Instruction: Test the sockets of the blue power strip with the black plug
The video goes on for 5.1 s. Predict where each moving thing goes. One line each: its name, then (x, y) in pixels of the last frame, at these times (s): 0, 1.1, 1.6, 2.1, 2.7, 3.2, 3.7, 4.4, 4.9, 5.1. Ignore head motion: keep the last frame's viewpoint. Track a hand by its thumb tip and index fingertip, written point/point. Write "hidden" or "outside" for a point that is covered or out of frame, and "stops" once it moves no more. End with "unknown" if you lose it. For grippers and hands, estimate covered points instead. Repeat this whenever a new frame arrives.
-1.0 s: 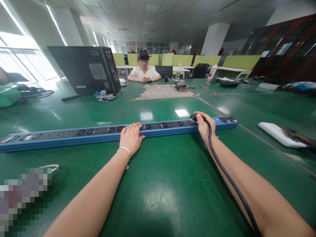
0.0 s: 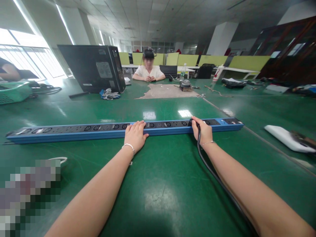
black plug with power cord: (193, 122) (165, 121) (161, 122) (160, 122) (160, 125) stops
left hand: (146, 134)/(146, 124) (146, 133)/(146, 124) (147, 134)/(146, 124) (147, 134)/(146, 123) (151, 134)/(148, 122) (159, 129)/(161, 119) unknown
right hand: (193, 121)/(191, 118) (166, 119)/(164, 116) (160, 119)/(158, 116) (159, 120)/(158, 117) (158, 121)/(156, 117) (165, 128)/(160, 117) (140, 139)/(133, 136) (149, 139)/(147, 137) (153, 144)/(154, 146) (153, 150)/(153, 154)

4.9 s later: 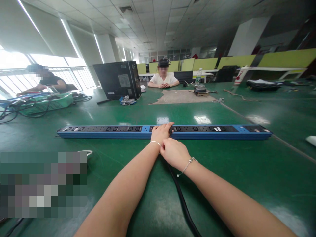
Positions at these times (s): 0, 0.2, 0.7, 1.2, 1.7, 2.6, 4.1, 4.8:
black plug with power cord: (171, 130) (171, 130) (170, 130) (170, 128) (138, 124) (144, 129) (118, 118) (121, 127)
left hand: (173, 131)/(173, 124) (173, 131)/(174, 124) (174, 130)/(173, 124) (173, 127)/(173, 120) (142, 125)/(142, 120) (147, 129)/(148, 124) (123, 119)/(120, 115) (124, 128)/(124, 124)
right hand: (162, 146)/(163, 149) (162, 152)/(162, 156) (181, 132)/(179, 127) stops

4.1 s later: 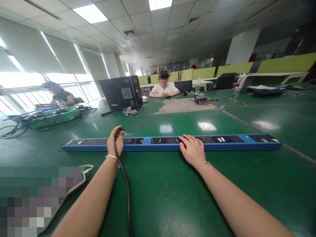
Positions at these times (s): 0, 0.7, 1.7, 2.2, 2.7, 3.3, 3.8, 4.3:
black plug with power cord: (119, 132) (122, 140) (132, 132) (144, 138) (146, 140) (145, 139) (169, 137) (172, 139)
left hand: (124, 132)/(122, 128) (125, 141)/(126, 136) (134, 134)/(134, 127) (146, 139)/(147, 133) (148, 142)/(150, 137) (145, 139)/(145, 133) (171, 139)/(171, 133) (174, 141)/(175, 135)

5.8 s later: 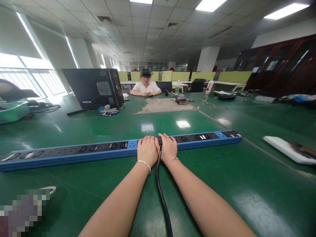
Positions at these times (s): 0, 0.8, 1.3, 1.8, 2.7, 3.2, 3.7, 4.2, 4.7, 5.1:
black plug with power cord: (160, 140) (196, 136) (216, 127) (218, 132) (228, 130) (224, 131) (223, 131) (223, 131) (218, 131) (216, 132)
left hand: (156, 141)/(154, 137) (164, 148)/(155, 137) stops
right hand: (157, 138)/(157, 134) (191, 135)/(189, 131) (214, 129)/(208, 125) (216, 130)/(212, 129) (228, 128)/(225, 127) (222, 130)/(220, 128) unknown

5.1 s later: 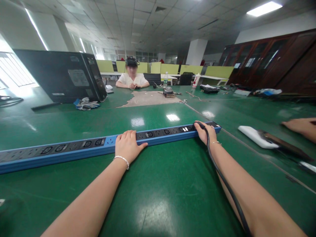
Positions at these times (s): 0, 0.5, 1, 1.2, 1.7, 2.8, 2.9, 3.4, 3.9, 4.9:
black plug with power cord: (198, 124) (199, 125) (179, 126) (177, 127) (177, 129) (144, 132) (142, 132) (142, 132) (144, 136) (113, 123)
left hand: (146, 143)/(136, 132) (146, 143)/(137, 132) (146, 142)/(137, 132) (146, 143)/(137, 132) (146, 143)/(137, 132) (140, 139)/(137, 135) (138, 138)/(136, 135) (137, 136)/(138, 124) (141, 136)/(145, 129) (117, 126)/(115, 119)
right hand: (196, 124)/(195, 122) (200, 121)/(197, 121) (176, 125)/(174, 124) (175, 125)/(173, 125) (174, 129)/(174, 125) (139, 129)/(140, 129) (138, 130)/(140, 128) (138, 132)/(141, 129) (148, 145)/(142, 132) (147, 144)/(144, 131)

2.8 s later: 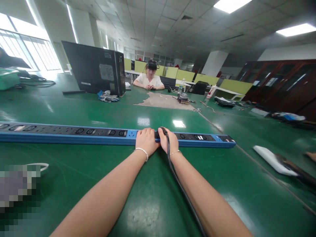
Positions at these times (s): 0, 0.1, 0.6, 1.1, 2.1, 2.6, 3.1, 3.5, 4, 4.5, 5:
black plug with power cord: (162, 132) (160, 132) (160, 132) (161, 135) (138, 119) (129, 132) (131, 134) (107, 122) (96, 127) (98, 132) (116, 126)
left hand: (158, 138)/(154, 133) (156, 136)/(154, 134) (156, 135)/(158, 124) (159, 136)/(163, 130) (142, 122)/(141, 115) (132, 134)/(132, 128) (135, 135)/(134, 130) (113, 124)/(109, 117) (101, 129)/(100, 123) (103, 133)/(101, 127) (119, 127)/(118, 120)
right hand: (159, 128)/(158, 129) (158, 129)/(158, 128) (157, 131)/(159, 129) (163, 145)/(160, 132) stops

